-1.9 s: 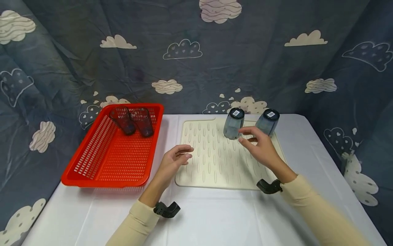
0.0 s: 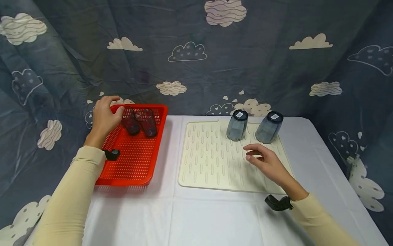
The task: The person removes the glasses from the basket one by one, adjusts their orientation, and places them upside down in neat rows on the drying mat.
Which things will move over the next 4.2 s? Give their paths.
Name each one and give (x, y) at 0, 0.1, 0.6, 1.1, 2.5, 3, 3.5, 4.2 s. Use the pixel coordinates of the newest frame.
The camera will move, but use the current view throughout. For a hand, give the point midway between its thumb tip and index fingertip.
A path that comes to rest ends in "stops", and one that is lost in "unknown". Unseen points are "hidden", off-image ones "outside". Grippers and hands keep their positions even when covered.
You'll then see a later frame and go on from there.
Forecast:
smoky blue translucent glass: (128, 122) (128, 122) (128, 121) (130, 122) (127, 126) (119, 126) (111, 117) (147, 116)
left hand: (128, 104) (129, 105) (130, 115) (133, 114) (135, 122) (126, 120) (111, 109) (143, 110)

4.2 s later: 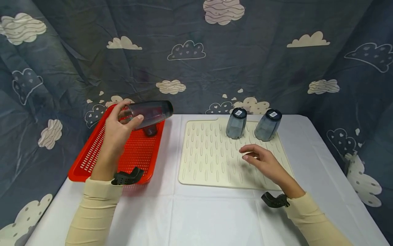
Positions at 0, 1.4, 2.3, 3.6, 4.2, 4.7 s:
smoky blue translucent glass: (147, 113) (207, 137) (213, 141) (212, 113) (209, 116) (211, 121)
left hand: (143, 108) (196, 134) (201, 136) (185, 135) (184, 140) (187, 140)
right hand: (246, 153) (237, 143) (230, 139) (223, 108) (216, 107) (215, 111)

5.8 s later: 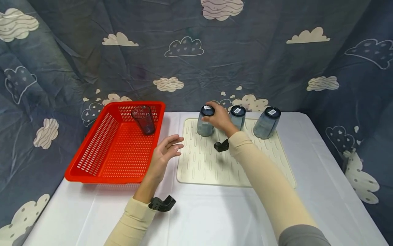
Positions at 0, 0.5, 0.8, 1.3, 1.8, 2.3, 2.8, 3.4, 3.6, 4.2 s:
left hand: (185, 141) (184, 143) (176, 142) (160, 133) (146, 120) (142, 113) (148, 108) (151, 111) (151, 112) (148, 120)
right hand: (210, 111) (208, 111) (209, 111) (216, 120) (233, 142) (251, 147) (255, 145) (259, 146) (261, 147) (264, 148)

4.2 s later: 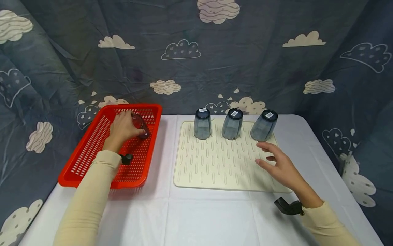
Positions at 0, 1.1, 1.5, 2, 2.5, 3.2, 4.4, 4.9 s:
smoky blue translucent glass: (139, 126) (129, 112) (140, 109) (179, 125) (210, 144) (221, 157) (222, 159) (250, 144)
left hand: (144, 122) (130, 110) (139, 106) (174, 124) (201, 142) (212, 152) (214, 154) (193, 144)
right hand: (261, 151) (266, 150) (267, 150) (262, 150) (256, 149) (238, 155) (240, 157) (268, 144)

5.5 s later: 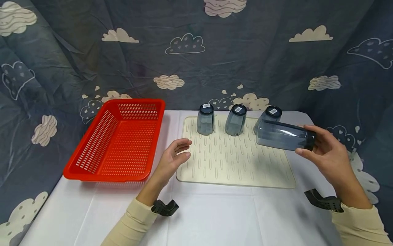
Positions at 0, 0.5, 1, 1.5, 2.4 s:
smoky blue translucent glass: (285, 136) (285, 137) (281, 140) (273, 142) (267, 142)
right hand: (303, 139) (302, 136) (295, 133) (282, 133) (272, 132)

